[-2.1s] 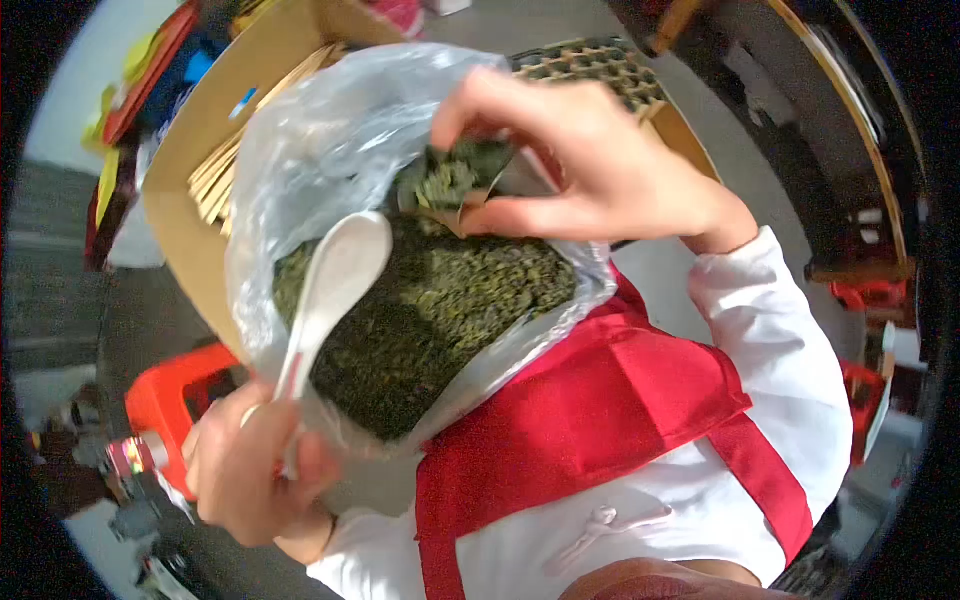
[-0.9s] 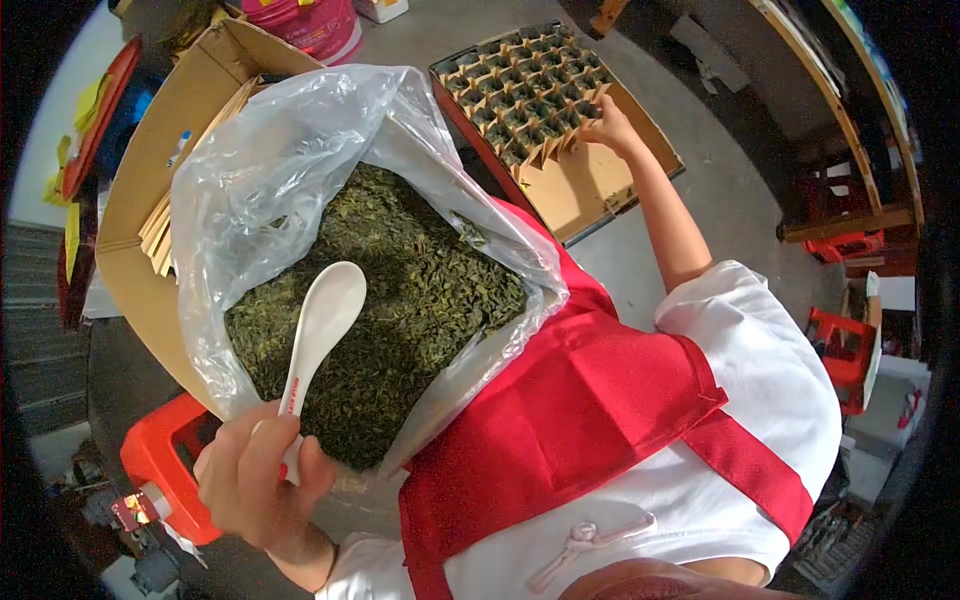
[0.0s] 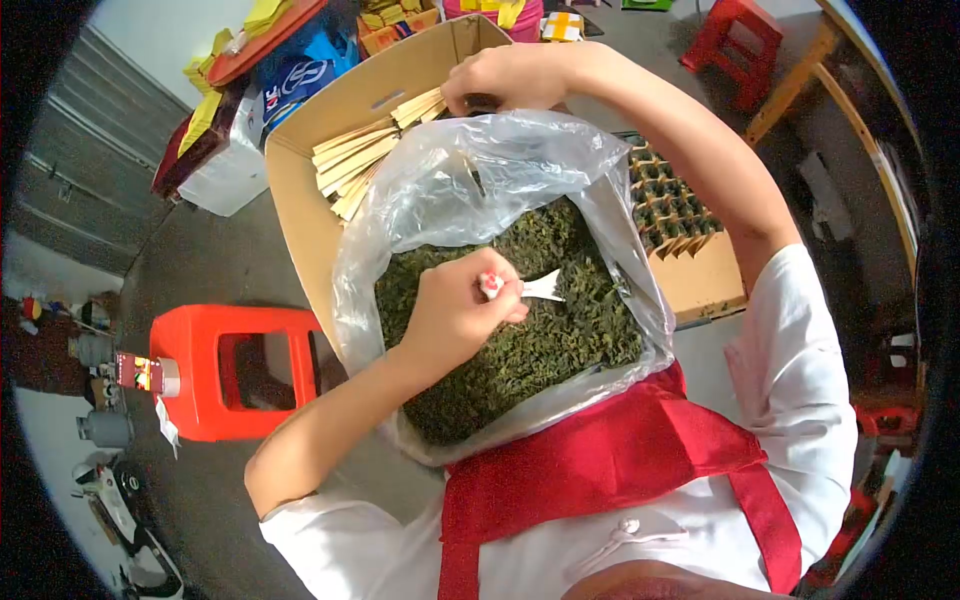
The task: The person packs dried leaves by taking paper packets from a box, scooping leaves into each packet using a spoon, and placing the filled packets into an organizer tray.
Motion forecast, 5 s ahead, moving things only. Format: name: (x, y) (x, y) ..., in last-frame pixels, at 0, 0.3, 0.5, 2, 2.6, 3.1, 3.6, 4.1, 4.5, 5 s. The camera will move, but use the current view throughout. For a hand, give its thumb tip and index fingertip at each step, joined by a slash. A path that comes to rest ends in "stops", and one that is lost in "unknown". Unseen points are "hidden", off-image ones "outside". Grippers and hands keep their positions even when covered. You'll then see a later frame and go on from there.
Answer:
white Hello Kitty spoon: (533, 286) (532, 297) (535, 298) (415, 319) (439, 318) (469, 321) (494, 314) (479, 349) (497, 349) (464, 335)
brown paper packet: hidden hidden (474, 91) (543, 295) (546, 309) (548, 310) (546, 305) (547, 303) (550, 296) (552, 308)
left hand: (514, 288)/(513, 291) (509, 297)/(505, 299) (513, 298)/(508, 300) (366, 327)/(369, 329) (383, 318)/(384, 325) (422, 309)/(411, 323) (469, 326)/(445, 327) (471, 361)/(454, 357) (458, 334)/(458, 344) (404, 332)/(403, 343)
right hand: (492, 123)/(464, 107) (508, 93)/(500, 84) (499, 102)/(498, 102) (573, 321)/(560, 293) (567, 325)/(562, 294) (560, 333)/(555, 292) (552, 336)/(564, 295) (554, 326)/(554, 293) (565, 320)/(547, 276) (561, 334)/(543, 284)

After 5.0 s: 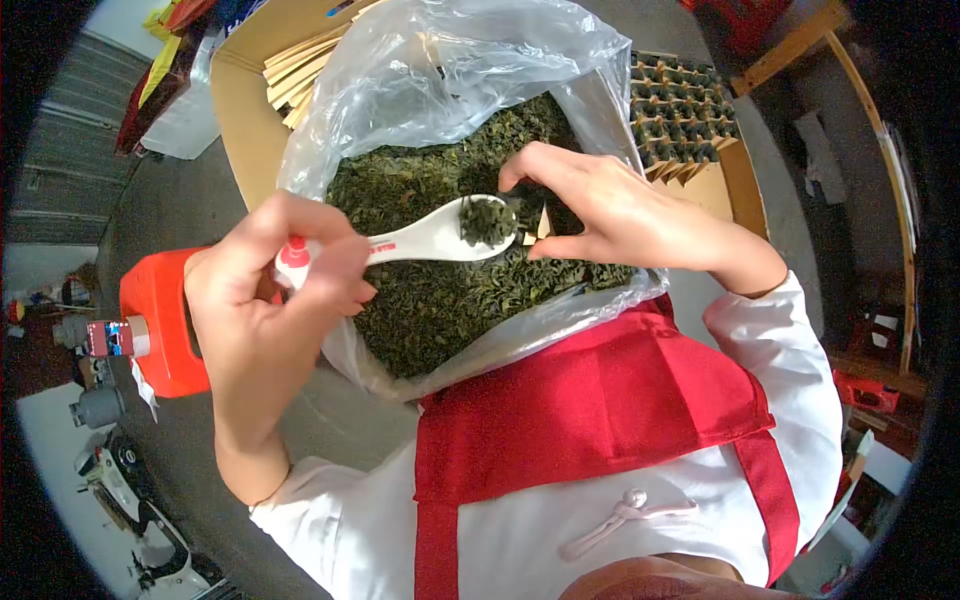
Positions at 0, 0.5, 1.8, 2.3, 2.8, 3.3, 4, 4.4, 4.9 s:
white Hello Kitty spoon: (417, 240) (417, 263) (482, 248) (437, 260) (474, 228) (480, 226) (498, 209) (485, 203) (529, 197)
brown paper packet: (531, 214) (534, 208) (540, 213) (549, 200) (772, 156) (728, 167) (722, 155) (716, 151) hidden
left hand: (339, 238)/(340, 254) (437, 349)/(410, 332) (510, 381)/(472, 347) (457, 351)/(418, 305) (445, 299)/(454, 263) (450, 290)/(472, 250) (457, 264)/(482, 235) (440, 247)/(455, 226) (513, 212)/(506, 194)
right hand: (542, 246)/(520, 184) (548, 245)/(525, 168) (550, 242)/(529, 182) (560, 246)/(553, 169) (761, 161)/(783, 144) (715, 168)/(734, 158) (709, 165)/(729, 146) (714, 166)/(731, 150) (677, 8)/outside

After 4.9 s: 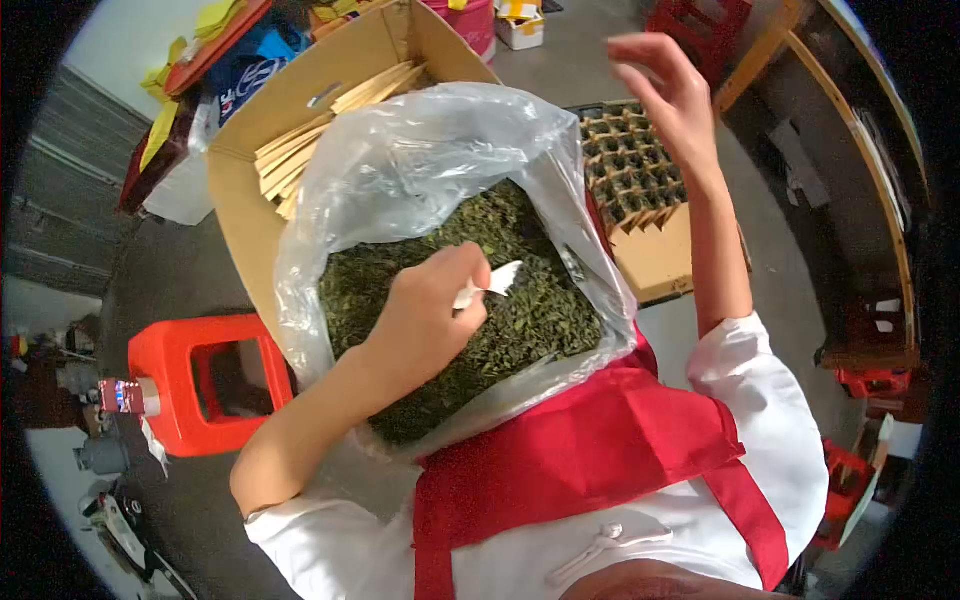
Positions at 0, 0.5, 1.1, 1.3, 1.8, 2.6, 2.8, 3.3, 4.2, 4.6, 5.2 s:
white Hello Kitty spoon: (495, 280) (485, 281) (442, 299) (431, 304) (362, 343) (339, 364) (344, 358) (375, 335) (434, 273) (483, 251) (457, 252)
brown paper packet: hidden hidden (366, 95) (367, 92) (510, 155) (451, 264) (461, 269) (481, 302) (482, 292) (496, 294) (495, 293)
left hand: (481, 295)/(473, 281) (482, 296)/(465, 282) (419, 314)/(403, 295) (403, 318)/(390, 296) (336, 358)/(318, 340) (321, 379)/(290, 365) (326, 375)/(295, 360) (354, 342)/(333, 328) (439, 273)/(416, 266) (491, 268)/(460, 251) (468, 259)/(436, 246)
right hand: (620, 68)/(617, 45) (380, 131)/(358, 125) (379, 88)/(336, 77) (380, 86)/(337, 76) (563, 101)/(536, 61) (484, 287)/(461, 260) (483, 297)/(468, 267) (493, 322)/(480, 290) (489, 320)/(501, 280) (501, 310)/(477, 270) (509, 305)/(495, 266)

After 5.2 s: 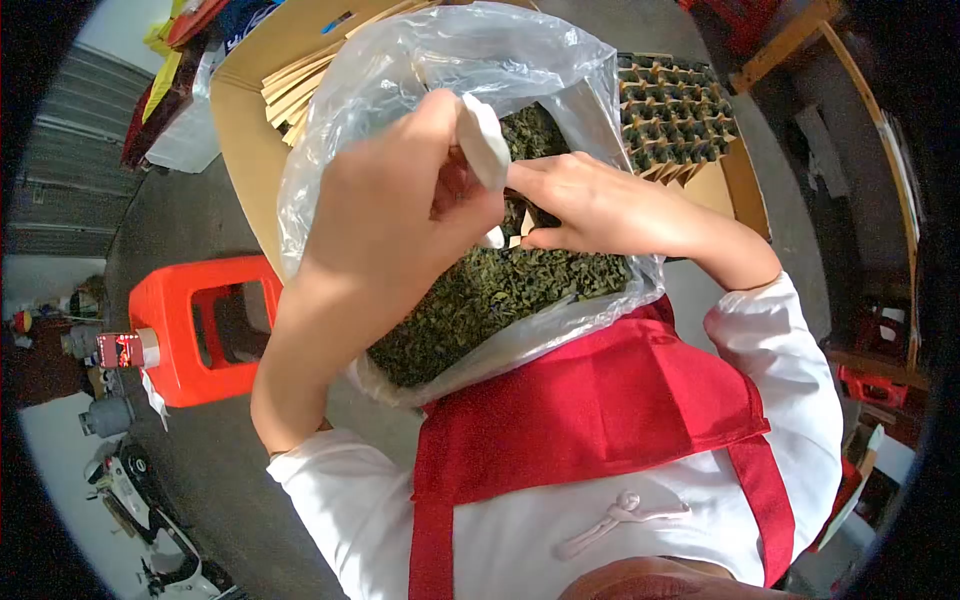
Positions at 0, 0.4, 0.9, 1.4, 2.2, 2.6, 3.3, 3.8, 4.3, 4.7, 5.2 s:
white Hello Kitty spoon: (486, 162) (510, 172) (461, 212) (427, 257) (394, 276) (397, 271) (491, 203) (520, 200) (461, 219) (437, 223) (363, 255)
brown paper packet: (519, 222) (525, 224) (525, 216) (540, 209) (744, 164) (737, 155) hidden hidden hidden hidden hidden
brown paper packet: hidden hidden hidden hidden hidden hidden hidden hidden hidden outside (552, 125)
left hand: (498, 171)/(463, 155) (519, 188)/(487, 171) (447, 200)/(430, 177) (379, 267)/(347, 271) (348, 280)/(332, 275) (354, 281)/(336, 273) (477, 222)/(491, 201) (518, 202)/(514, 190) (450, 218)/(445, 215) (411, 222)/(405, 214) (326, 263)/(324, 257)
right hand: (533, 237)/(521, 192) (535, 237)/(515, 192) (530, 234)/(506, 189) (562, 249)/(553, 188) (732, 170)/(746, 158) (726, 161)/(743, 148) (712, 71)/(716, 46) (402, 32)/(370, 32) (398, 34)/(402, 29) outside (599, 101)/(577, 66)

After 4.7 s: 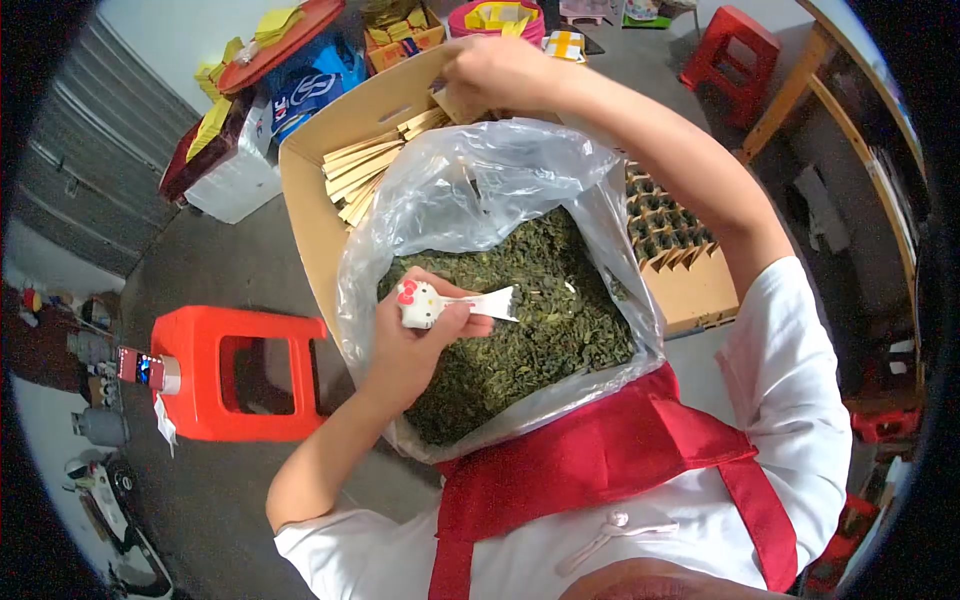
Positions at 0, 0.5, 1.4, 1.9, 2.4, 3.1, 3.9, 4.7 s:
white Hello Kitty spoon: (483, 303) (423, 323) (472, 328) (509, 304) (495, 316) (486, 351) (519, 343) (499, 339)
brown paper packet: (456, 102) (577, 232) (553, 320) (553, 320) (559, 311) (560, 308) (566, 314) (561, 324)
left hand: (463, 300)/(457, 294) (393, 326)/(390, 321) (465, 329)/(454, 323) (520, 317)/(497, 305) (504, 317)/(484, 309) (466, 334)/(459, 335) (517, 349)/(502, 342) (489, 335)/(479, 329)
right hand: (471, 87)/(468, 80) (610, 214)/(595, 188) (558, 337)/(555, 309) (555, 342)/(564, 314) (564, 336)/(566, 296) (576, 326)/(552, 288) (572, 345)/(565, 292) (582, 343)/(568, 301)

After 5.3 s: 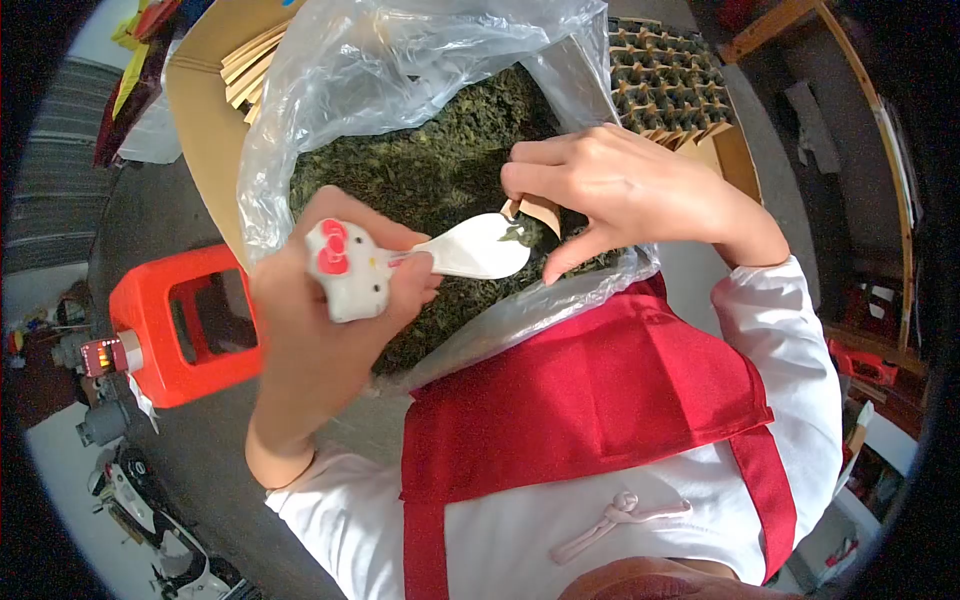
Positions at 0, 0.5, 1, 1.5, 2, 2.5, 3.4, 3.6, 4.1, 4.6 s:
white Hello Kitty spoon: (432, 255) (424, 258) (416, 253) (399, 252) (403, 249) (402, 254) (409, 238) (432, 192) (455, 172) (434, 196)
brown paper packet: (534, 217) (522, 206) (520, 195) (561, 195) (692, 149) (635, 160) (631, 153) stops
left hand: (406, 254)/(392, 242) (409, 257)/(393, 253) (399, 262)/(381, 246) (394, 281)/(388, 266) (392, 272)/(378, 263) (395, 274)/(381, 262) (393, 263)/(385, 242) (422, 203)/(415, 187) (467, 176)/(464, 169) (419, 192)/(415, 189)
right hand: (556, 271)/(546, 194) (549, 246)/(534, 197) (546, 221)/(536, 191) (587, 244)/(548, 163) (685, 162)/(702, 134) (633, 171)/(651, 153) (638, 176)/(664, 149) (680, 91)/(689, 75) (364, 3)/outside outside

